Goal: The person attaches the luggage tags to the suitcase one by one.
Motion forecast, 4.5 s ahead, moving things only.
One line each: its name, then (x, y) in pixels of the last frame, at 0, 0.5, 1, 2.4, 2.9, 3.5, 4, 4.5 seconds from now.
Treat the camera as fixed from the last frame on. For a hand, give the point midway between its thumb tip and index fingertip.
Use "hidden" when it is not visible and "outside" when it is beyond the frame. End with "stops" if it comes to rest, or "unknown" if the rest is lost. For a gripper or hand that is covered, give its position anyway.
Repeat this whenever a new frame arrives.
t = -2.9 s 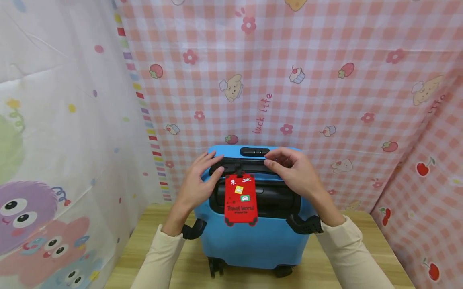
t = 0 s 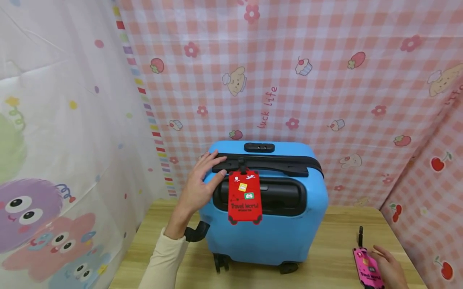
pink luggage tag: (367, 268) (368, 267) (365, 268) hidden (361, 272) (364, 271) (353, 255) (352, 236)

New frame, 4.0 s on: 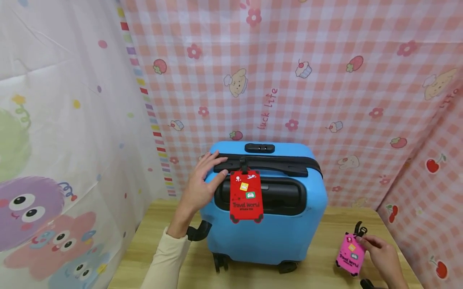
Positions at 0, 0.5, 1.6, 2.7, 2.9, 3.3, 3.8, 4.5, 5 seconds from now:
pink luggage tag: (351, 254) (350, 235) (355, 209) (318, 218) (316, 219) (312, 222) (309, 222) (302, 221) (294, 211)
right hand: (351, 232) (351, 215) (358, 186) (313, 186) (311, 188) (305, 191) (299, 188) (292, 188) (286, 180)

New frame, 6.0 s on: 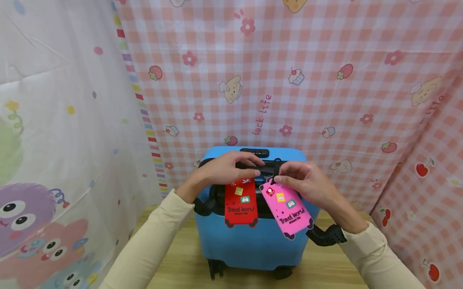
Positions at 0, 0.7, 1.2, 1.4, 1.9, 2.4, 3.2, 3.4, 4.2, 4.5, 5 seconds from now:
pink luggage tag: (286, 208) (286, 209) (285, 208) (285, 209) (279, 210) (277, 211) (275, 208) (274, 207) (274, 202) stops
left hand: (260, 168) (264, 167) (262, 166) (262, 166) (264, 167) (263, 163) (260, 156) (261, 154) (262, 157) (261, 159) (261, 161)

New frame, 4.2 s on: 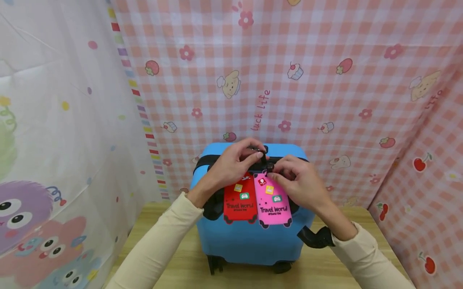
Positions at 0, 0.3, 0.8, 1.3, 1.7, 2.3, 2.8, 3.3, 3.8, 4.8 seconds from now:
left hand: (261, 153) (260, 155) (260, 157) (260, 157) (261, 159) (262, 160) (262, 161) (261, 158) (262, 158) (268, 163)
right hand: (267, 174) (267, 171) (266, 168) (264, 165) (269, 159) (266, 161) (265, 161) (264, 160) (264, 162) (268, 162)

